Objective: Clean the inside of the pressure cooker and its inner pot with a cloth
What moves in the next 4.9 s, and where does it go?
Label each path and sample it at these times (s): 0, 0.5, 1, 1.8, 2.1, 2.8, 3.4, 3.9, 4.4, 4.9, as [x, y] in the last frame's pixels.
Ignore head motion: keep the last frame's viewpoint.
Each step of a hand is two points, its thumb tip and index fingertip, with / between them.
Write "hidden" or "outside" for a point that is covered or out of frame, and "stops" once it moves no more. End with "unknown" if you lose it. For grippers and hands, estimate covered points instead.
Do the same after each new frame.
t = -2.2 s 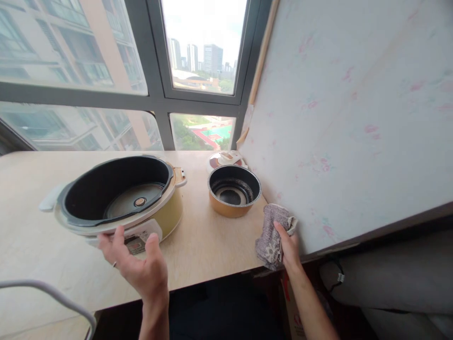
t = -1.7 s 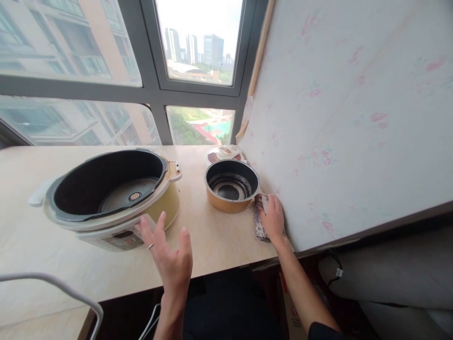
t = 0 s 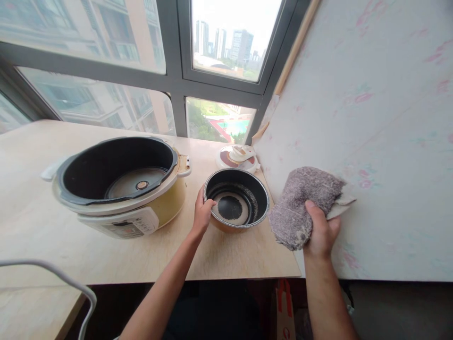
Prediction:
gray-purple patterned cloth: [304, 206] [237, 189] [221, 195] [229, 199] [223, 211] [230, 219] [215, 191] [230, 204] [241, 219] [218, 186]
orange inner pot with black interior: [236, 200] [217, 198] [217, 198] [238, 200] [236, 200] [234, 201] [234, 201] [233, 202] [233, 202] [235, 199]
left hand: [214, 200]/[211, 181] [211, 198]/[200, 179] [229, 180]/[220, 164] [227, 208]/[241, 193] [237, 220]/[246, 221] [238, 225]/[245, 227] [230, 194]/[232, 192] [243, 199]/[245, 194] [236, 227]/[250, 223] [213, 208]/[219, 214]
right hand: [306, 200]/[315, 190] [237, 176]/[242, 166] [241, 189]/[229, 172] [261, 201]/[254, 186] [261, 200]/[254, 186] [259, 198]/[252, 187] [259, 199]/[252, 188] [259, 199]/[254, 190] stops

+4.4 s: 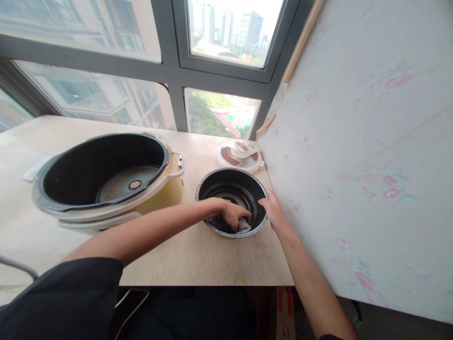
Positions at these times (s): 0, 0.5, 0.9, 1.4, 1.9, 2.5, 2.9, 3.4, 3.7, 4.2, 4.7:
gray-purple patterned cloth: [239, 223] [215, 187] [213, 185] [218, 185] [227, 200] [225, 211] [229, 198] [252, 202] [253, 210] [232, 239] [233, 241]
orange inner pot with black interior: [232, 203] [234, 199] [234, 200] [234, 200] [233, 200] [232, 200] [232, 201] [232, 200] [233, 205] [234, 215] [239, 217]
left hand: [233, 232]/[249, 226] [210, 210]/[216, 217] [221, 213]/[231, 206] [231, 207]/[223, 201] [242, 207]/[234, 188] [217, 220]/[232, 219] [236, 201]/[236, 189] [258, 203]/[254, 183] [251, 221]/[259, 207] [216, 241]/[238, 245] [224, 243]/[235, 248]
right hand: [259, 201]/[256, 192] [260, 202]/[257, 191] [259, 202]/[256, 192] [259, 202]/[256, 191] [259, 203]/[257, 193] [260, 202]/[256, 193] [259, 202]/[256, 192] [266, 192]/[260, 189] unknown

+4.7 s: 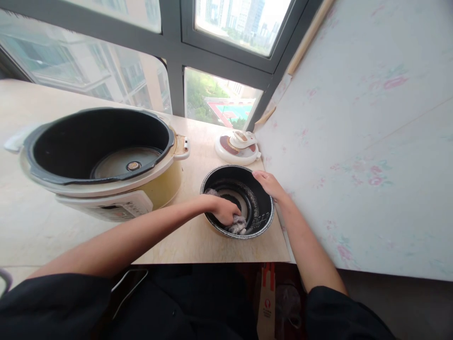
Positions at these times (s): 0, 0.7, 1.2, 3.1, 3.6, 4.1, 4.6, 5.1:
gray-purple patterned cloth: [234, 222] [262, 207] [240, 230] [253, 233] [246, 252] [250, 247] [255, 210] [256, 191]
orange inner pot with black interior: [237, 202] [237, 201] [233, 205] [231, 214] [232, 222] [234, 217] [236, 203] [235, 201]
left hand: [225, 224]/[235, 228] [262, 214]/[270, 196] [225, 232]/[239, 230] [245, 240]/[263, 226] [232, 288]/[256, 245] [240, 276]/[258, 239] [263, 209]/[256, 199] [259, 196]/[250, 183]
right hand: [252, 172]/[252, 177] [278, 209]/[262, 198] [271, 201]/[259, 199] [263, 196]/[260, 198] [257, 193]/[254, 195] [268, 189]/[261, 192] [268, 218]/[263, 207] [264, 216]/[264, 203]

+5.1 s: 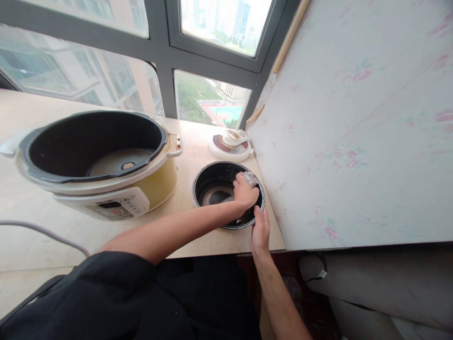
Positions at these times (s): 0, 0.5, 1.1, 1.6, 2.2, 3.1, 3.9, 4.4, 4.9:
gray-purple patterned cloth: [248, 184] [252, 207] [227, 229] [219, 216] [226, 225] [136, 178] [182, 187] [184, 205] [187, 198]
orange inner pot with black interior: [229, 195] [229, 196] [229, 207] [230, 206] [231, 206] [232, 207] [233, 200] [233, 198] [237, 193]
left hand: [252, 188]/[242, 177] [250, 217]/[254, 207] [214, 230]/[234, 238] [213, 225]/[225, 228] [212, 231]/[237, 230] [150, 192]/[102, 164] [191, 191]/[182, 181] [196, 210]/[178, 198] unknown
right hand: [257, 205]/[256, 195] [265, 202]/[255, 198] [260, 191]/[254, 187] [258, 187]/[252, 183] [258, 187]/[254, 186] [258, 188]/[254, 190] [263, 193]/[263, 192] [264, 198]/[264, 197] [263, 209]/[268, 205]

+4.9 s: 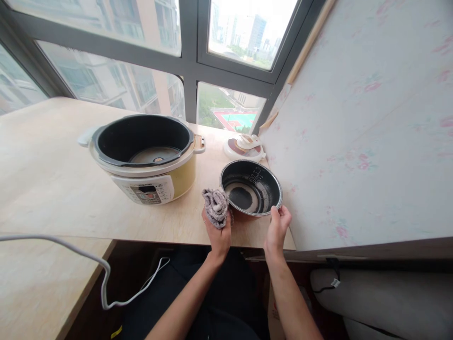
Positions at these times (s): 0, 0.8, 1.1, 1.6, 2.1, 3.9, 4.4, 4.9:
gray-purple patterned cloth: [207, 191] [211, 184] [212, 196] [211, 200] [215, 200] [218, 202] [223, 208] [229, 216]
orange inner pot with black interior: [251, 190] [249, 186] [249, 187] [247, 185] [250, 186] [252, 185] [251, 186] [243, 178]
right hand: [276, 205]/[280, 203] [267, 181]/[268, 174] [269, 186]/[272, 181] [259, 203]/[268, 195] [278, 173]/[276, 174] [261, 201]/[273, 197] [250, 206]/[266, 199] [240, 215]/[246, 206]

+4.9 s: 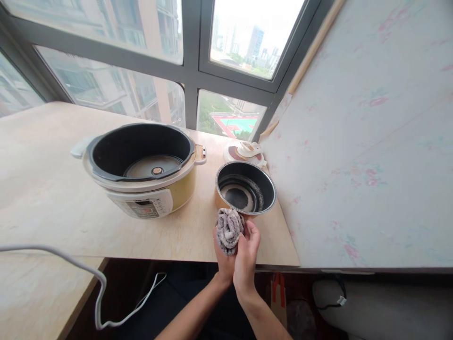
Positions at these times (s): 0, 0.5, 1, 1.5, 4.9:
gray-purple patterned cloth: [230, 230] [263, 248] [299, 230] [272, 205] [253, 209]
orange inner pot with black interior: [245, 190] [245, 190] [245, 190] [246, 187] [126, 136]
left hand: [240, 239]/[226, 224] [268, 272]/[268, 238] [246, 223]/[244, 214] [228, 190]/[220, 176] [64, 121]/[79, 113]
right hand: [242, 231]/[248, 220] [253, 267]/[269, 233] [299, 225]/[309, 218] [269, 207]/[282, 198] [170, 125]/[172, 123]

